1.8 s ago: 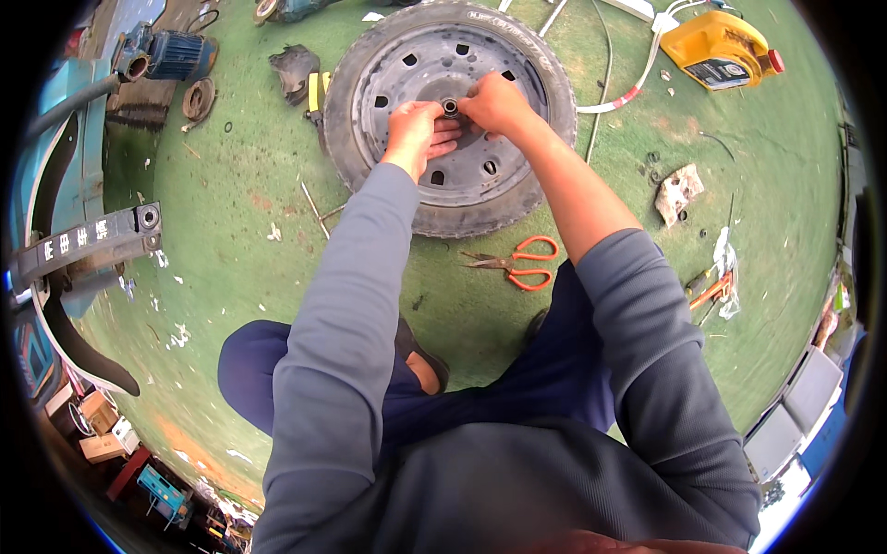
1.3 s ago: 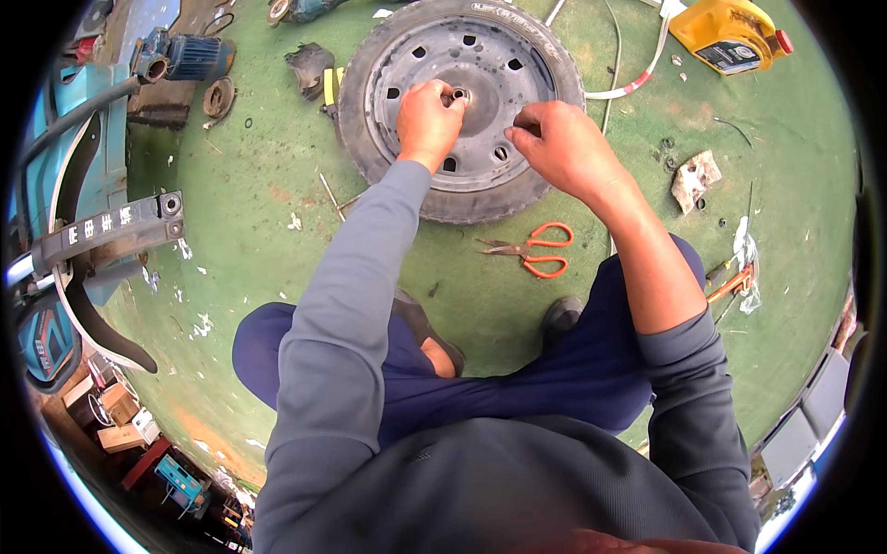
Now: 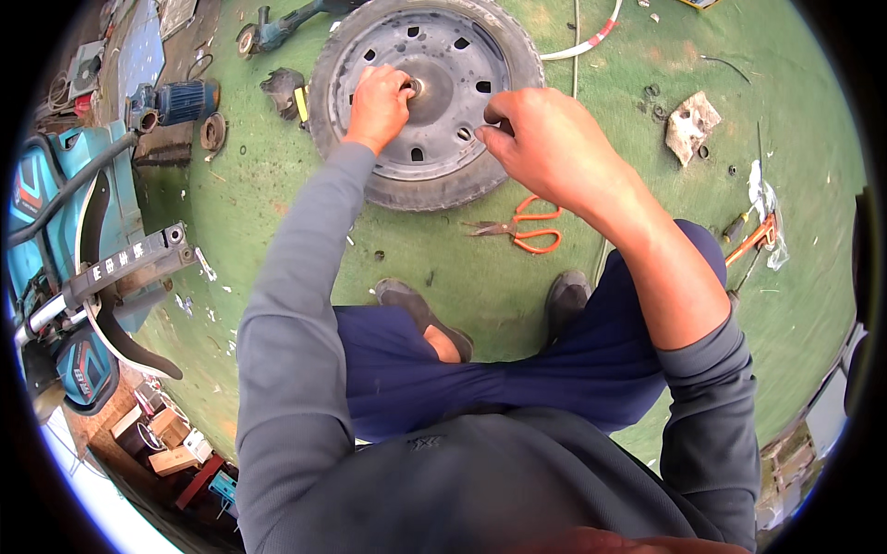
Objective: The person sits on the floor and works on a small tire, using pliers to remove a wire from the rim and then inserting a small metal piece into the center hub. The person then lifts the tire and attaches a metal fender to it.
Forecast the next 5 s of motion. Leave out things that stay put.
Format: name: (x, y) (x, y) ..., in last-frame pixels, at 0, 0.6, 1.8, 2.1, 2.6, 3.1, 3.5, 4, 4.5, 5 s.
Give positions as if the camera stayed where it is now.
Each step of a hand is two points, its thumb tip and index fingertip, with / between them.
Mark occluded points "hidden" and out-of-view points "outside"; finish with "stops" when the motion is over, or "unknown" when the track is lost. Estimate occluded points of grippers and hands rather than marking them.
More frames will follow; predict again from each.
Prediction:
small wheel with black tire and gray rim: (425, 97) (425, 97) (427, 97) (432, 96) (433, 94) (402, 95) (349, 112) (301, 167) (234, 148) (234, 119)
left hand: (409, 91)/(406, 82) (409, 89)/(398, 84) (438, 294)/(437, 253) (419, 317)/(417, 276) (415, 328)/(412, 289) (426, 337)/(416, 299) (407, 290)/(352, 243) (328, 307)/(314, 284) (218, 265)/(211, 251) (232, 257)/(182, 242)
right hand: (492, 134)/(510, 133) (498, 141)/(516, 138) (527, 77)/(559, 65) (521, 73)/(556, 71) (517, 67)/(533, 77) (475, 57)/(508, 59) (363, 155)/(414, 74) (351, 282)/(343, 185) (174, 185)/(184, 103) (139, 128)/(174, 70)

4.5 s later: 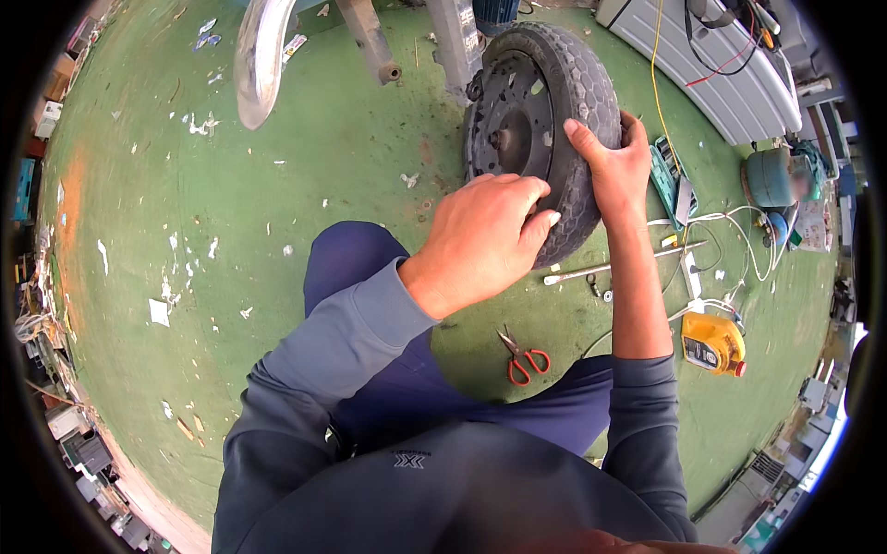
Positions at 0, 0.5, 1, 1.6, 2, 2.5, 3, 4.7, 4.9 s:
small wheel with black tire and gray rim: (541, 136) (551, 118) (542, 115) (543, 165) (559, 182) (572, 179) (574, 205) (365, 118) (369, 107)
front fork with chrome fender: (360, 35) (360, 35) (360, 35) (366, 34) (368, 62) (380, 83) (480, 65) outside outside
left hand: (548, 226)/(543, 203) (622, 296)/(647, 270) (352, 74)/(343, 73) (355, 20)/(374, 31) (351, 23)/(358, 36) (346, 40)/(340, 53) (383, 34)/(381, 42) (303, 65)/(317, 64) (307, 65)/(320, 66)
right hand: (569, 126)/(615, 116) (585, 41)/(608, 63) (590, 50)/(599, 71) (591, 243)/(618, 204) (625, 258)/(634, 203) (630, 237)/(631, 192) (619, 293)/(628, 216) (437, 220)/(439, 163) (436, 213)/(440, 180)

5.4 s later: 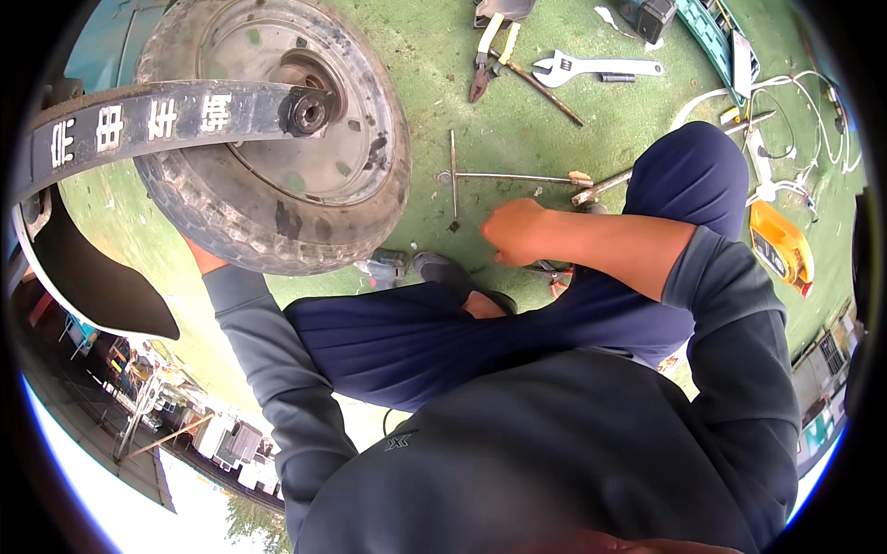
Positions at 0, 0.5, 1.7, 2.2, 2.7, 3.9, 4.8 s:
small wheel with black tire and gray rim: (274, 138) (271, 132) (271, 109) (259, 103) (259, 99) (267, 132) (271, 102)
round rusty drum brake assembly: outside outside outside outside outside (519, 158) (528, 137)
dark gray curved cover piece: (502, 10) (502, 10) (502, 10) (502, 10) (502, 10) (502, 10) outside
left hand: (171, 184)/(185, 152) (168, 191)/(184, 155) (173, 222)/(192, 189) (177, 225)/(194, 188) (174, 237)/(189, 198) (164, 188)/(188, 155) (155, 206)/(179, 169)
right hand: (502, 255)/(502, 238) (522, 265)/(519, 252) (485, 155)/(491, 144) outside outside (524, 151)/(538, 133) outside

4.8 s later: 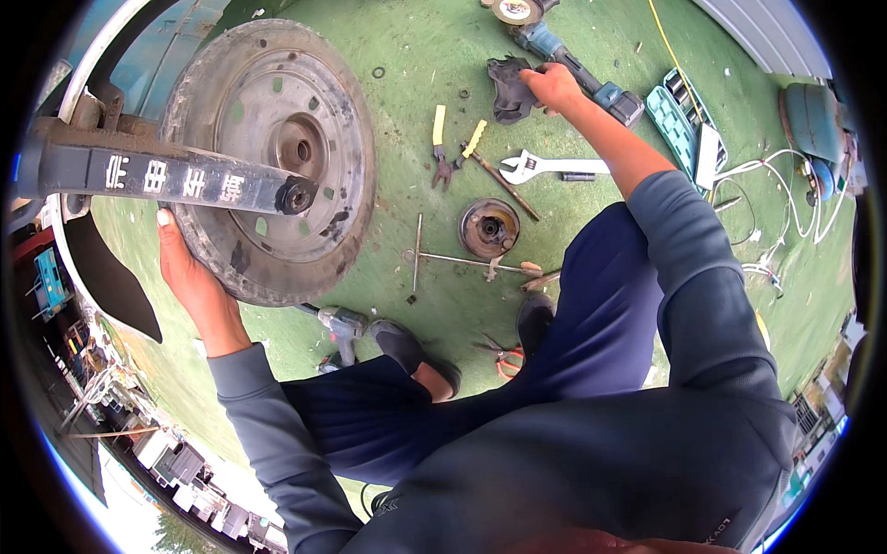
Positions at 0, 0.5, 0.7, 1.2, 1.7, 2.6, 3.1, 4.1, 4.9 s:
small wheel with black tire and gray rim: (270, 159) (264, 190) (266, 192) (266, 217) (258, 226) (255, 264) (263, 258) (264, 175) (263, 167)
round rusty drum brake assembly: (489, 229) (489, 229) (489, 229) (484, 224) (457, 230) (397, 188) (338, 176) (386, 187) (404, 195)
dark gray curved cover piece: (510, 89) (543, 103) stops
left hand: (160, 218)/(184, 192) (163, 213)/(188, 194) (160, 211)/(185, 188) (165, 197)/(188, 178) (167, 207)/(186, 181) (189, 213)/(203, 174) (179, 234)/(196, 202) (145, 245)/(165, 205) (142, 253)/(159, 211)
right hand: (520, 78)/(538, 83) (505, 127)/(518, 116) (514, 186)/(529, 188) (500, 218)/(511, 222) (454, 226)/(476, 221) (412, 174)/(416, 176) (361, 171)/(354, 159) (390, 191)/(384, 190) (415, 192)/(398, 200)

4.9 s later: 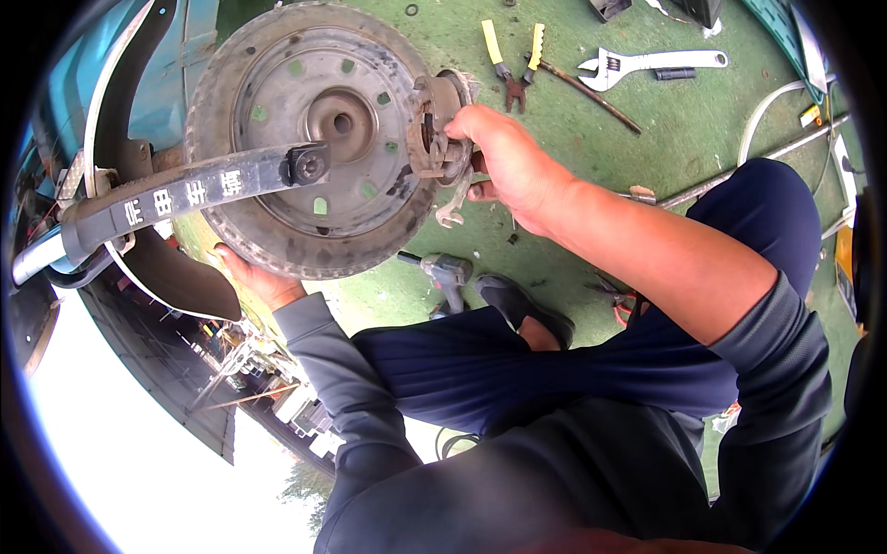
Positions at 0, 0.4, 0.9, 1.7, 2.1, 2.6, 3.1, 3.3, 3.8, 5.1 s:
small wheel with black tire and gray rim: (316, 138) (315, 138) (317, 146) (319, 157) (324, 181) (329, 146) (330, 131) (325, 135) (317, 134) (311, 152)
round rusty drum brake assembly: (442, 130) (443, 138) (449, 140) (551, 190) (569, 157) (581, 134) stops
small dark metal spacer bushing: hidden hidden hidden hidden hidden (813, 198) (676, 322) (720, 261) (754, 178) (346, 117)
right hand: (450, 124)/(441, 137) (454, 133)/(447, 145) (461, 134)/(453, 148) (543, 184)/(548, 193) (561, 140)/(579, 138) (818, 199)/(809, 189) (675, 314)/(674, 312) (716, 254)/(723, 255) (736, 182)/(745, 173) (346, 130)/(349, 108)

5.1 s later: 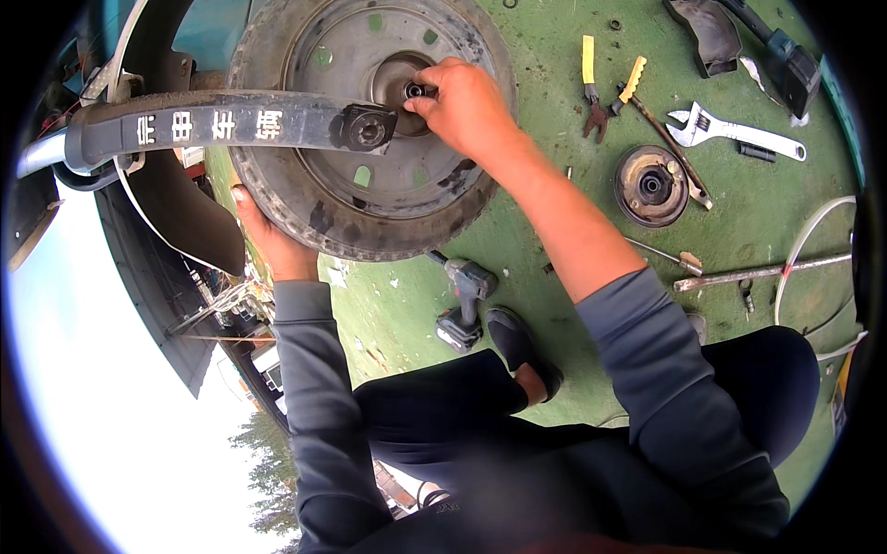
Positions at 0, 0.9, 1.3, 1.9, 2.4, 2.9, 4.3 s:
small wheel with black tire and gray rim: (367, 118) (371, 126) (367, 143) (375, 169) (392, 200) (400, 179) (390, 173)
round rusty drum brake assembly: (651, 186) (651, 186) (651, 186) (651, 186) (651, 186) (651, 186) (609, 142)
left hand: (233, 196)/(268, 153) (237, 189)/(269, 147) (236, 179)/(271, 140) (238, 173)/(270, 134) (281, 190)/(307, 147) (247, 156)/(271, 121) (246, 158)/(275, 121)
right hand: (412, 105)/(421, 83) (418, 95)/(422, 87) (418, 88)/(425, 82) (431, 97)/(428, 80) (524, 65)/(530, 40) (705, 140)/(709, 172) (609, 135)/(624, 135)

